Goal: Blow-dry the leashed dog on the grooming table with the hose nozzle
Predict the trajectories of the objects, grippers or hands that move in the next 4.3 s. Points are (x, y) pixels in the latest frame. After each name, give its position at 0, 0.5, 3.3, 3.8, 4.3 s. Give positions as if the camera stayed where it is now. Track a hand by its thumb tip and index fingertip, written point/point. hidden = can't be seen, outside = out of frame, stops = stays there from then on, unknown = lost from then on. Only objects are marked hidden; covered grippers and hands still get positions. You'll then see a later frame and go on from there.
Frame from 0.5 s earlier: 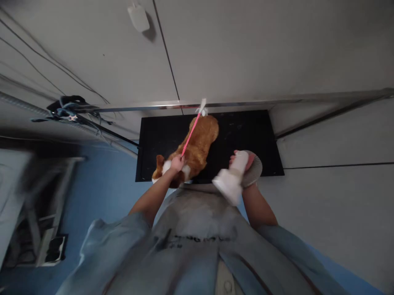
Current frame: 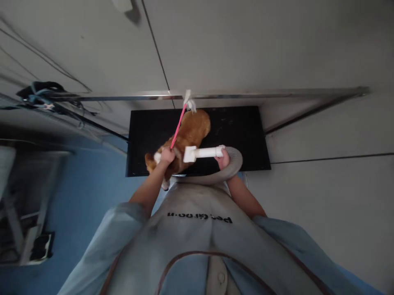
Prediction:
grey dryer hose with white nozzle: (208, 152) (187, 173) (192, 152) (198, 148) (202, 144)
right hand: (218, 150)/(215, 146) (186, 172)/(178, 172) (190, 157)/(190, 158) unknown

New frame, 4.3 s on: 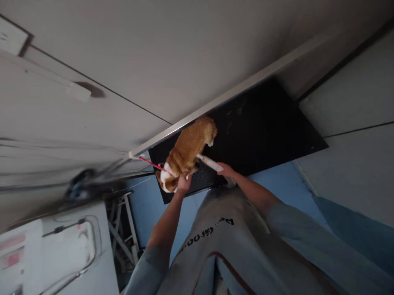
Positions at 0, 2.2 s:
left hand: (189, 174)/(191, 171) (185, 151)/(180, 144)
right hand: (217, 172)/(216, 162) (210, 179)/(211, 170)

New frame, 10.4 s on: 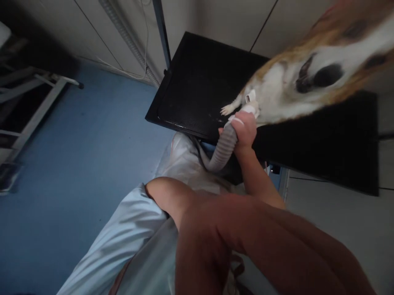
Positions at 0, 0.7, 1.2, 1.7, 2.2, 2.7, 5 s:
grey dryer hose with white nozzle: (245, 113) (251, 133) (249, 140) (242, 132) (229, 128) (230, 126) (253, 39)
right hand: (219, 131)/(228, 122) (237, 140)/(248, 129) (235, 153)/(229, 150) (227, 146)/(220, 144) (225, 131)/(219, 126) (225, 135)/(222, 129) (267, 13)/(261, 29)

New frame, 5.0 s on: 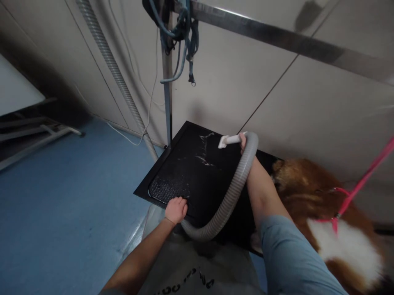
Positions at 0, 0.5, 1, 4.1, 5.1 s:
grey dryer hose with white nozzle: (234, 139) (235, 150) (236, 161) (176, 191) (287, 226)
left hand: (185, 204)/(186, 205) (185, 206)/(185, 208) (185, 204)/(186, 206) (153, 226)/(158, 222) (214, 215)/(212, 214)

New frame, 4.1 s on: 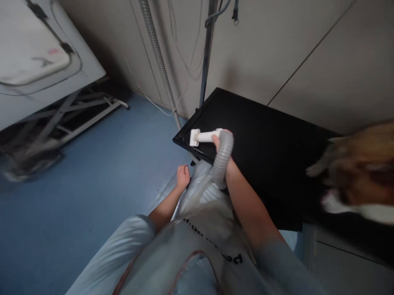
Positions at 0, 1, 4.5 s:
grey dryer hose with white nozzle: (208, 137) (316, 183) (284, 187)
left hand: (186, 168)/(190, 168) (238, 166)/(236, 167) (231, 168)/(229, 168)
right hand: (211, 137)/(218, 132) (303, 183)/(299, 174) (272, 192)/(281, 182)

